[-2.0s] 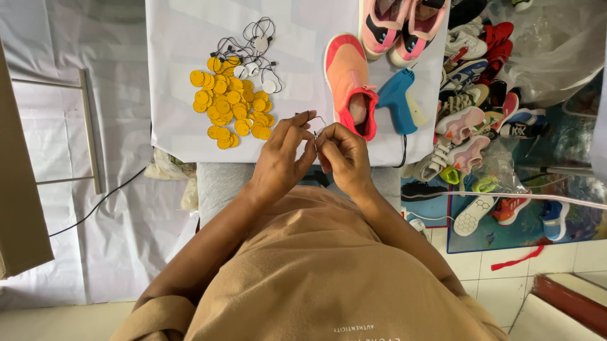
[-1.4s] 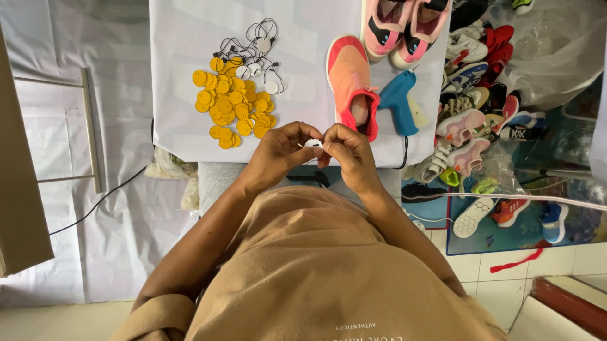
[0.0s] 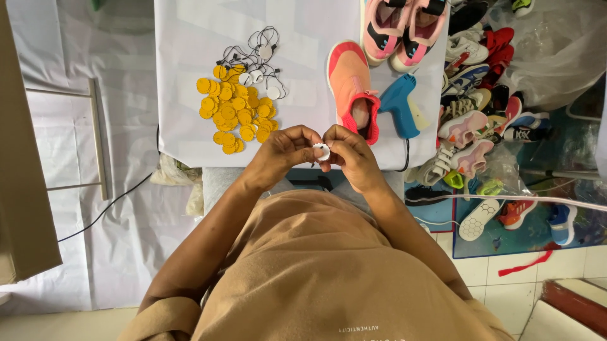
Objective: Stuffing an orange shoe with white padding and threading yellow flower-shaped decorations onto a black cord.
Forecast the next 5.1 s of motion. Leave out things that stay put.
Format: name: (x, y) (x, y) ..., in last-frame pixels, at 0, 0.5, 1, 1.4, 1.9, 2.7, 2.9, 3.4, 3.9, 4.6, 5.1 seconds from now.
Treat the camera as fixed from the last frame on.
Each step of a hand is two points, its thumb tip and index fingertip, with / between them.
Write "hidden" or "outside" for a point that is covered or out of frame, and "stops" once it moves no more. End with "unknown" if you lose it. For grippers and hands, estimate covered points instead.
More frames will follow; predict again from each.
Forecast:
round yellow and white tag: (322, 152) (317, 152) (317, 155) (320, 159) (317, 160) (319, 159) (319, 160) (321, 155) (321, 155) (319, 153) (303, 125)
left hand: (322, 156)/(322, 147) (318, 154)/(316, 145) (318, 157)/(318, 145) (322, 160)/(324, 146) (317, 164)/(316, 153) (314, 159)/(318, 154) (316, 157)/(317, 153) (316, 154)/(317, 144) (317, 153)/(319, 151) (315, 149)/(318, 147) (298, 123)/(299, 122)
right hand: (329, 143)/(325, 148) (324, 147)/(319, 141) (325, 157)/(321, 152) (326, 157)/(321, 156) (321, 158)/(320, 159) (325, 154)/(323, 158) (325, 155)/(323, 157) (326, 149)/(323, 150) (327, 149)/(322, 151) (325, 147)/(321, 147) (348, 129)/(345, 129)

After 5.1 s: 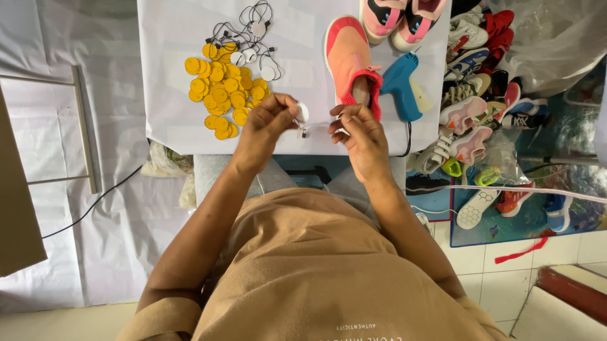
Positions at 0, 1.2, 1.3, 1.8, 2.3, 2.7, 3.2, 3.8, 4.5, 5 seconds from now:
round yellow and white tag: (301, 113) (321, 122) (319, 118) (262, 108) (294, 131) (296, 133) (299, 136) (300, 136) (301, 135) hidden
round yellow and white tag: (340, 117) hidden hidden (318, 129) (314, 131) (316, 131) (324, 135) stops
black cord: (302, 129) (322, 110) (321, 111) (317, 117) (324, 113) (329, 109) (326, 120) (330, 116) stops
left hand: (295, 110)/(296, 109) (316, 120)/(316, 117) (317, 116)/(316, 112) (254, 107)/(258, 98) (311, 137)/(315, 127) (313, 134)/(320, 135) (320, 139)/(325, 135) (324, 134)/(328, 128) stops
right hand: (346, 115)/(344, 116) (305, 133)/(305, 132) (309, 134)/(309, 139) (336, 120)/(324, 125) (336, 119)/(322, 125) (348, 114)/(334, 113) (334, 123)/(329, 125) (332, 122)/(330, 128) (333, 123)/(330, 130) (336, 119)/(333, 123)

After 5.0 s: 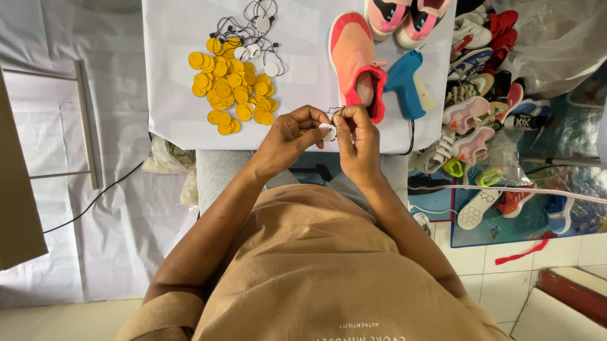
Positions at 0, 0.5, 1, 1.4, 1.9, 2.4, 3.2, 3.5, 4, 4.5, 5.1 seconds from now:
round yellow and white tag: (327, 133) (329, 133) (325, 131) (320, 130) (318, 129) (323, 133) (321, 134) (319, 133) (312, 132) (315, 137) (314, 138)
black cord: (333, 111) (333, 110) (330, 109) (327, 109) (321, 108) (323, 114) (321, 114) (323, 112) (319, 110) (314, 118) hidden
left hand: (324, 132)/(328, 126) (324, 130)/(328, 126) (319, 129)/(321, 126) (315, 126)/(319, 123) (317, 129)/(321, 120) (323, 134)/(328, 128) (319, 131)/(318, 122) (315, 131)/(317, 122) (307, 128)/(315, 117) (313, 133)/(318, 127) (312, 132)/(314, 128)
right hand: (339, 116)/(336, 121) (340, 114)/(336, 123) (338, 112)/(335, 120) (333, 112)/(331, 120) (329, 120)/(322, 119) (335, 122)/(329, 126) (335, 117)/(325, 119) (327, 131)/(319, 117) (320, 134)/(313, 123) (325, 129)/(321, 130) (321, 130)/(317, 128)

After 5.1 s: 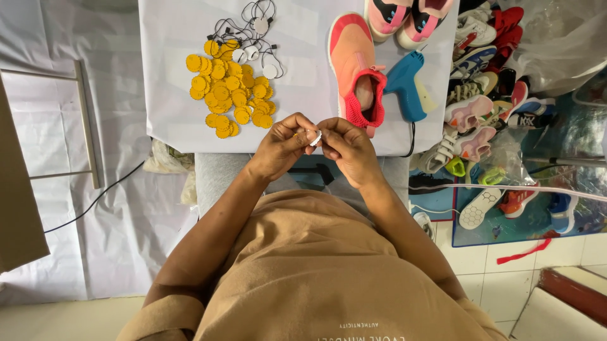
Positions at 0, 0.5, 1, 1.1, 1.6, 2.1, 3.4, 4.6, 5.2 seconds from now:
round yellow and white tag: (316, 138) (320, 141) (325, 133) (324, 132) (325, 133) (327, 121) (307, 106) (323, 121) (322, 123)
black cord: hidden hidden hidden hidden (328, 144) (330, 138) (315, 134) (321, 137) (321, 137)
left hand: (314, 133)/(315, 129) (317, 132)/(320, 131) (325, 137)/(323, 131) (325, 136)/(322, 131) (324, 136)/(323, 132) (324, 128)/(308, 113) (299, 108)/(300, 111) (315, 122)/(320, 119) (313, 118)/(322, 114)
right hand: (323, 131)/(319, 129) (323, 132)/(318, 133) (335, 126)/(329, 128) (334, 126)/(328, 126) (332, 130)/(327, 126) (333, 127)/(330, 124) (314, 133)/(311, 134) (333, 124)/(329, 126) (332, 124)/(328, 128)

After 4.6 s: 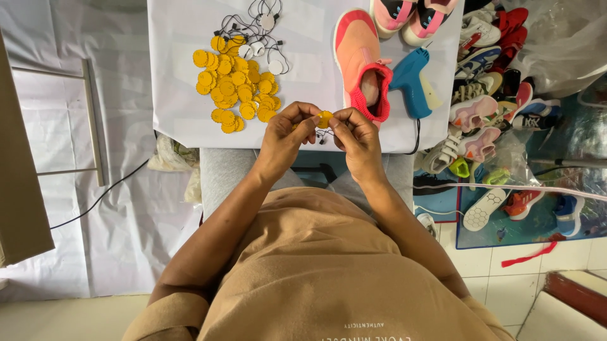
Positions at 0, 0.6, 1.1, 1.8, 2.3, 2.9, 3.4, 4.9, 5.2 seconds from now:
round yellow and white tag: hidden hidden (309, 119) (313, 128) (314, 122) (300, 58) (288, 5) stops
round yellow and white tag: (324, 119) (322, 121) (320, 123) (315, 127) (318, 120) (294, 47) (313, 35) stops
black cord: (279, 57) (279, 57) (279, 57) (279, 57) (279, 57) hidden hidden (307, 96) (313, 115)
left hand: (316, 120)/(321, 117) (314, 116)/(324, 112) (295, 108)/(313, 95) (308, 130)/(321, 95) (310, 124)/(314, 122) (291, 65)/(288, 35) (277, 68)/(277, 64) (299, 102)/(308, 89) (306, 112)/(319, 97)
right hand: (334, 122)/(330, 124) (333, 123)/(329, 126) (328, 123)/(325, 124) (316, 130)/(320, 122) (322, 127)/(322, 122) (317, 137)/(317, 127) (314, 141)/(313, 134) (324, 127)/(321, 125) (341, 119)/(333, 108)

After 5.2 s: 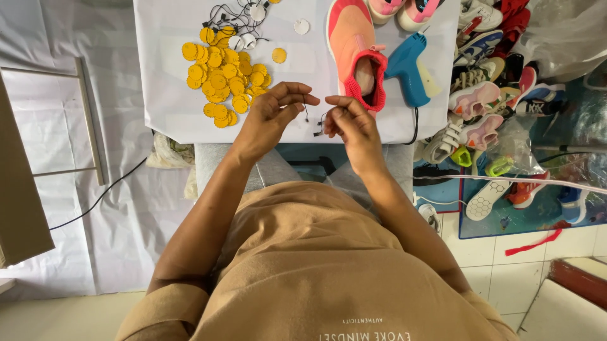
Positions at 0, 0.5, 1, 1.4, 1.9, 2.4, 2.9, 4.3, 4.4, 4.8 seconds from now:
black cord: (321, 125) (319, 120) (290, 88) (294, 6) (291, 18) (297, 7) hidden (176, 27) (174, 29) (162, 5)
black cord: (305, 110) (311, 130) (291, 88) (294, 6) (292, 17) (294, 12) hidden (175, 29) (173, 31) (157, 10)
left hand: (298, 107)/(311, 91) (316, 128)/(321, 103) (287, 90)/(296, 68) (289, 13)/outside (283, 22)/(290, 6) outside (248, 0)/outside (154, 20)/(156, 6) (151, 22)/(154, 11) (143, 2)/outside
right hand: (335, 113)/(327, 102) (358, 100)/(341, 87) (333, 119)/(330, 105) (310, 145)/(305, 137) (310, 132)/(321, 98) (310, 135)/(312, 106) (311, 134)/(311, 109) (313, 137)/(311, 113) stops

